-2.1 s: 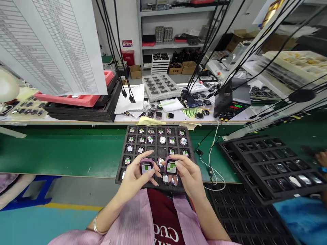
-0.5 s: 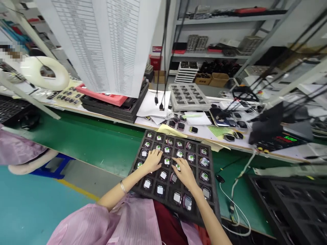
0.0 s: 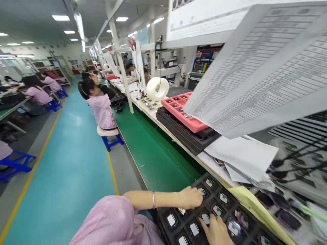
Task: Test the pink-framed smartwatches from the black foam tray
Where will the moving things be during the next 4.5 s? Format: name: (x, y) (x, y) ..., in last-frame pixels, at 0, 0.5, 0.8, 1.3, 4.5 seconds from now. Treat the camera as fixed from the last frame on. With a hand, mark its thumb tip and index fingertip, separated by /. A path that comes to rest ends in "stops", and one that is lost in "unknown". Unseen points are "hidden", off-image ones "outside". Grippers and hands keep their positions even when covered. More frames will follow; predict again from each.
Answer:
pink-framed smartwatch: (200, 213) (203, 215) (206, 216) outside hidden
pink-framed smartwatch: (205, 218) outside outside outside outside
right hand: (203, 217)/(205, 219) outside/(233, 243) outside outside outside

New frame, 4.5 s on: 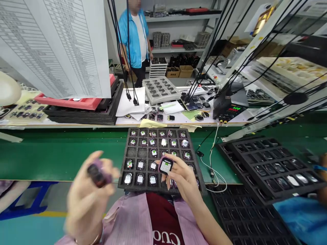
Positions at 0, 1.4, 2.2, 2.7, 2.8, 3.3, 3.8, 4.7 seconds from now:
pink-framed smartwatch: hidden (144, 172) (140, 168) (125, 160) (125, 155) (129, 150) stops
pink-framed smartwatch: (166, 165) (169, 168) (160, 165) (141, 147) (138, 148) (141, 151) stops
pink-framed smartwatch: (141, 165) (141, 165) (141, 165) (141, 165) (141, 165) (141, 165) (142, 164) (155, 161)
right hand: (168, 171)/(165, 155) (171, 163)/(167, 157) (160, 171)/(159, 154) (138, 149)/(139, 143) (137, 149)/(138, 144) (141, 165)/(143, 160) (139, 164)/(141, 160) (155, 158)/(152, 151)

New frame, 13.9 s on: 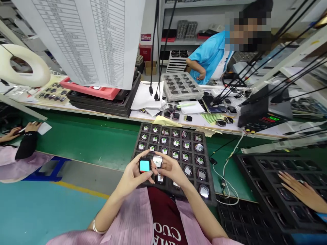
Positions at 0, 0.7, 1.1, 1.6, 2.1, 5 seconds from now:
pink-framed smartwatch: (145, 165) (139, 158) (142, 160) stops
pink-framed smartwatch: (157, 161) (150, 162) stops
pink-framed smartwatch: hidden hidden (173, 168) (183, 166) (188, 169) hidden
left hand: (153, 172)/(149, 149) (142, 162)/(143, 154) (166, 169)/(166, 163) (172, 170)/(171, 164) (165, 172)/(166, 157) unknown
right hand: (154, 168)/(154, 151) (162, 162)/(162, 157) (170, 167)/(172, 163) (185, 166)/(182, 160) (188, 173)/(187, 158) unknown

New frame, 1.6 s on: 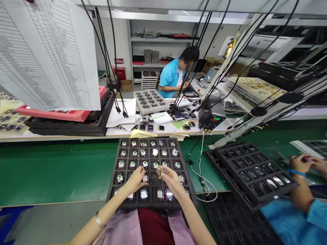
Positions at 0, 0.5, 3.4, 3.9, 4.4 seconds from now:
pink-framed smartwatch: (145, 178) (136, 175) hidden hidden (111, 187)
pink-framed smartwatch: (159, 171) (159, 174) hidden (167, 170) (163, 173)
left hand: (151, 180)/(150, 173) (139, 183)/(140, 167) unknown

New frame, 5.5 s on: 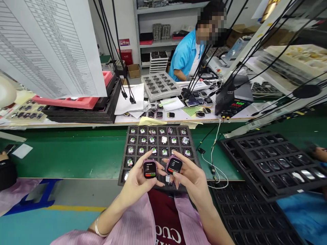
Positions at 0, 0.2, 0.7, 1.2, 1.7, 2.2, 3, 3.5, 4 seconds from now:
pink-framed smartwatch: (150, 169) (150, 169) (148, 169) (148, 167) (149, 166) (153, 169) (156, 171) hidden hidden
pink-framed smartwatch: (174, 165) (175, 167) (174, 171) (173, 170) (163, 165) (169, 168) stops
pink-framed smartwatch: (179, 167) (179, 167) (179, 167) (179, 167) (179, 167) (179, 167) (182, 172) (159, 171) (166, 173)
pink-framed smartwatch: (192, 167) (192, 167) (192, 167) (192, 167) (192, 167) (196, 170) (206, 176) (192, 172) (189, 173)
left hand: (158, 177)/(153, 150) (156, 175)/(152, 151) (153, 165)/(153, 153) (156, 173)/(152, 150) (155, 171)/(149, 151) (157, 171)/(157, 167) (181, 176)/(185, 172) (161, 179)/(162, 165) (168, 173)/(171, 159)
right hand: (175, 170)/(174, 151) (180, 166)/(174, 152) (178, 173)/(172, 155) (172, 180)/(170, 156) (160, 167)/(160, 158) (179, 171)/(180, 166) (202, 179)/(201, 169) (196, 172)/(192, 162) (196, 170)/(187, 161)

